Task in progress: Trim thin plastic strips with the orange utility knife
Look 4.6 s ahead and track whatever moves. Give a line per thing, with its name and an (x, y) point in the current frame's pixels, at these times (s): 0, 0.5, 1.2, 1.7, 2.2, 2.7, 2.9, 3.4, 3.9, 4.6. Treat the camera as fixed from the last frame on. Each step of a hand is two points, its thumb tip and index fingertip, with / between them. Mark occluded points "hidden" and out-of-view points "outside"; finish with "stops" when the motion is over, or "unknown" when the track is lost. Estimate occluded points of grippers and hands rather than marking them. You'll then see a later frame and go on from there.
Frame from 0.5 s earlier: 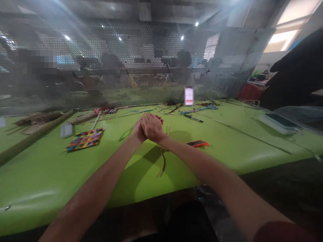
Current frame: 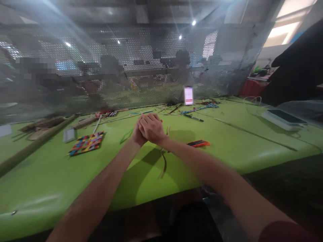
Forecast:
small multicolored woven ball: hidden (149, 122) (158, 113) (153, 119) (146, 117) (150, 120) (151, 120) (158, 114) (155, 119) (153, 121)
left hand: (146, 116)/(150, 116) (142, 114)/(149, 115) (147, 114)/(143, 108) (155, 122)/(156, 110) (148, 114)/(144, 113) (149, 114)/(151, 117) (147, 112)/(151, 116) (137, 111)/(141, 115) (158, 128)/(154, 110) (154, 124)/(155, 114)
right hand: (139, 123)/(140, 123) (150, 109)/(150, 107) (156, 112)/(155, 114) (154, 114)/(151, 118) (160, 114)/(157, 108) (148, 127)/(146, 113) (148, 126)/(147, 116) (157, 111)/(156, 113) (155, 114)/(152, 116) (156, 114)/(152, 119)

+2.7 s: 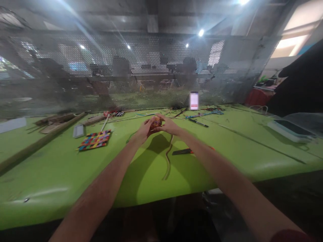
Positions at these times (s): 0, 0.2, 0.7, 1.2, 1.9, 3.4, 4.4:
small multicolored woven ball: (156, 122) (157, 122) (164, 118) (161, 122) (159, 124) stops
left hand: (155, 117)/(157, 120) (154, 115)/(157, 119) (144, 113)/(148, 118) (163, 131)/(161, 113) (159, 127)/(162, 117) (164, 135)/(165, 118) (163, 134)/(162, 115)
right hand: (154, 129)/(153, 115) (154, 128)/(153, 119) (163, 114)/(162, 116) (161, 117)/(158, 119) (162, 117)/(158, 122) (160, 129)/(159, 126) (159, 129)/(158, 124)

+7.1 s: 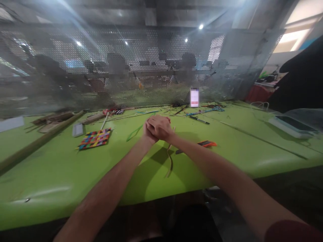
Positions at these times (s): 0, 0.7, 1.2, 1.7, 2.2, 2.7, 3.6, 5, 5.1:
left hand: (155, 115)/(164, 112) (153, 111)/(165, 111) (154, 110)/(155, 115) (153, 109)/(155, 116) (155, 110)/(158, 114) (157, 114)/(153, 120) (157, 112)/(156, 117) (148, 111)/(162, 113) (149, 110)/(162, 112)

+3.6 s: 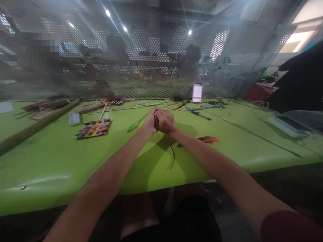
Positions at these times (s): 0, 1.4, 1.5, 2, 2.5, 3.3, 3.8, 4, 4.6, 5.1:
left hand: (161, 105)/(159, 110) (152, 103)/(165, 105) (152, 102)/(166, 105) (153, 102)/(163, 106) (154, 105)/(164, 105) (155, 105)/(162, 103) (158, 108)/(163, 106) (159, 109)/(162, 105) (152, 104)/(168, 105) (157, 106)/(165, 106)
right hand: (153, 113)/(155, 116) (151, 114)/(150, 113) (151, 112)/(152, 116) (147, 114)/(147, 117) (145, 109)/(147, 114) (155, 107)/(149, 99) (153, 112)/(148, 107) (153, 113)/(148, 109) (153, 113)/(154, 116) (148, 115)/(148, 117)

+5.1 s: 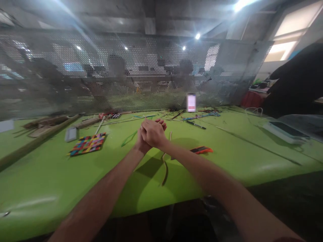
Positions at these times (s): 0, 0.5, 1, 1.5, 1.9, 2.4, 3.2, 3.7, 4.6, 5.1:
left hand: (150, 119)/(158, 118) (151, 123)/(158, 119) (147, 117)/(155, 116) (152, 121)/(158, 118) (153, 123)/(158, 120) (142, 118)/(149, 121) (148, 116)/(157, 121) (149, 118)/(160, 121) (149, 118)/(156, 118) (150, 118)/(157, 119)

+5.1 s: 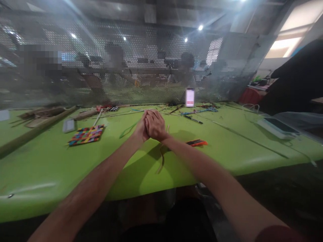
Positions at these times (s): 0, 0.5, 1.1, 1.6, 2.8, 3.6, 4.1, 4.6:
small multicolored woven ball: (148, 124) hidden hidden (146, 124) (145, 120) (204, 97) (220, 106) (239, 116)
left hand: (148, 111)/(155, 112) (143, 111)/(150, 111) (145, 109)/(154, 111) (148, 110)/(150, 114) (139, 107)/(150, 110) (138, 110)/(142, 112) (135, 112)/(137, 116) (142, 123)/(141, 122)
right hand: (145, 118)/(143, 117) (141, 119)/(140, 113) (140, 120)/(142, 122) (143, 120)/(144, 120) (147, 126)/(142, 113) (201, 98)/(205, 96) unknown

